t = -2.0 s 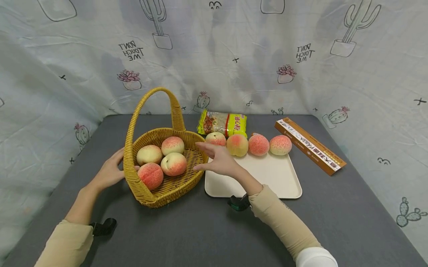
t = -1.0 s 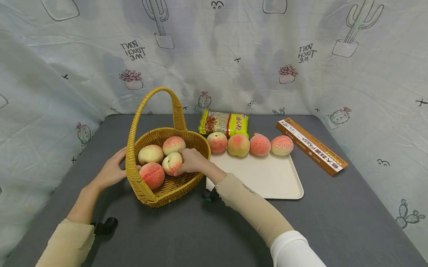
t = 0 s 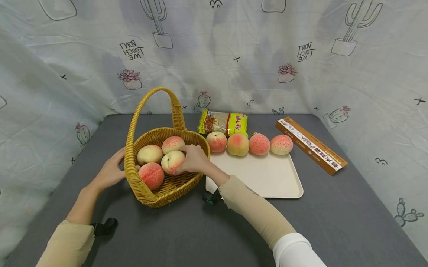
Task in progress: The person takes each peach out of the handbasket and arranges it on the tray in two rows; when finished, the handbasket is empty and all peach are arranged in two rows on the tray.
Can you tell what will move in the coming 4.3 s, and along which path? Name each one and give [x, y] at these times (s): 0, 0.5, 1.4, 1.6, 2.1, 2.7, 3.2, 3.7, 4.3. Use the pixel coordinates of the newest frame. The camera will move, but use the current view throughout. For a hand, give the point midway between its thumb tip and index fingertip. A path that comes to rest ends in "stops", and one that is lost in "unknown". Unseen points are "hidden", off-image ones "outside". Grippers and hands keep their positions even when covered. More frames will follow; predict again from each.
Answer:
pale yellow peach with pink blush: [173, 162] [175, 156] [202, 149] [209, 147] [221, 149] [225, 156] [222, 163] stops
right hand: [171, 163] [174, 156] [202, 149] [211, 147] [221, 150] [226, 157] [221, 166] stops

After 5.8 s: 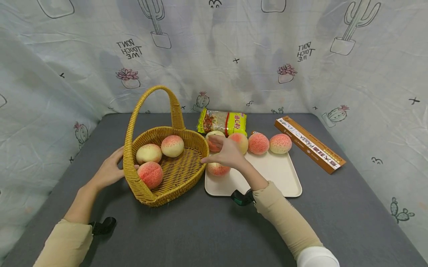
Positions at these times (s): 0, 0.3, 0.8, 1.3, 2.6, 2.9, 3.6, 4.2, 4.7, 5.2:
reddish pink peach: [150, 174] [150, 174] [150, 174] [150, 174] [148, 177] [151, 178] [166, 162] [195, 153] [214, 152] [232, 151]
right hand: [202, 149] [186, 152] [166, 154] [147, 165] [151, 185] [151, 184] [165, 162] [195, 153] [215, 151] [232, 152]

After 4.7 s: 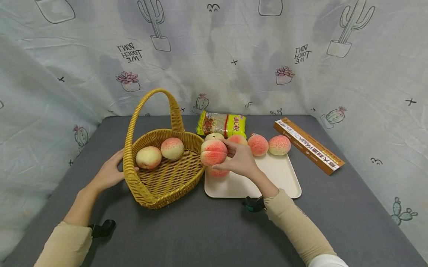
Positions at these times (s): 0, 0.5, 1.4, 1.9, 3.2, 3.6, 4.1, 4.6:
reddish pink peach: [213, 153] [231, 152] [246, 163] [244, 166] stops
right hand: [215, 153] [231, 153] [246, 165] [244, 169] [243, 164] [241, 155] [229, 147] [217, 144]

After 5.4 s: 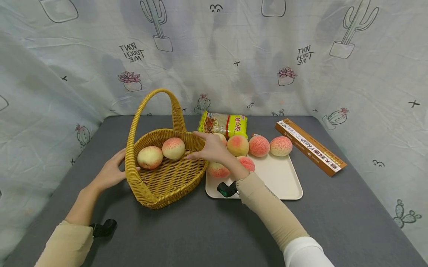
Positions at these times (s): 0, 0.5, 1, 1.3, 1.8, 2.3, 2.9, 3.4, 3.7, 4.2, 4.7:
speckled pink and cream peach: [173, 148] [173, 148] [173, 148] [173, 149] [173, 149] [173, 149] [174, 154] [175, 156] [176, 157] [180, 148] [189, 140]
right hand: [186, 145] [175, 140] [173, 138] [170, 134] [168, 138] [166, 140] [169, 148] [172, 158] [174, 157] [178, 149] [187, 139]

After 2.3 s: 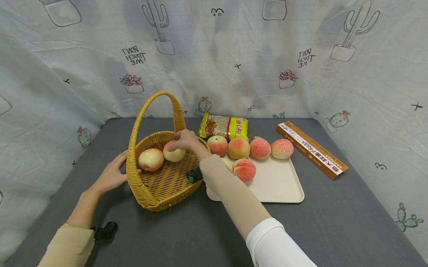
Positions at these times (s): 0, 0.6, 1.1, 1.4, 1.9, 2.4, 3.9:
speckled pink and cream peach: [175, 151] [175, 156] [176, 158] [177, 159] [181, 150] [190, 143] [232, 157]
right hand: [167, 142] [170, 151] [173, 160] [175, 159] [179, 152] [188, 141] [230, 156]

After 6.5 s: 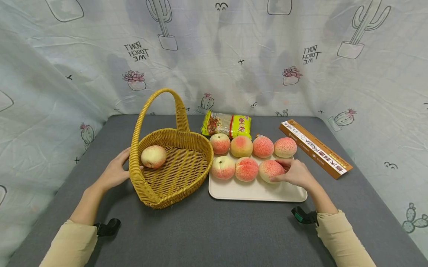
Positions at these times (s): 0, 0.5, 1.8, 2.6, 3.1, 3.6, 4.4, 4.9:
right hand: [270, 170] [270, 168] [268, 165] [251, 147] [207, 140] [167, 134] [153, 145] [148, 154]

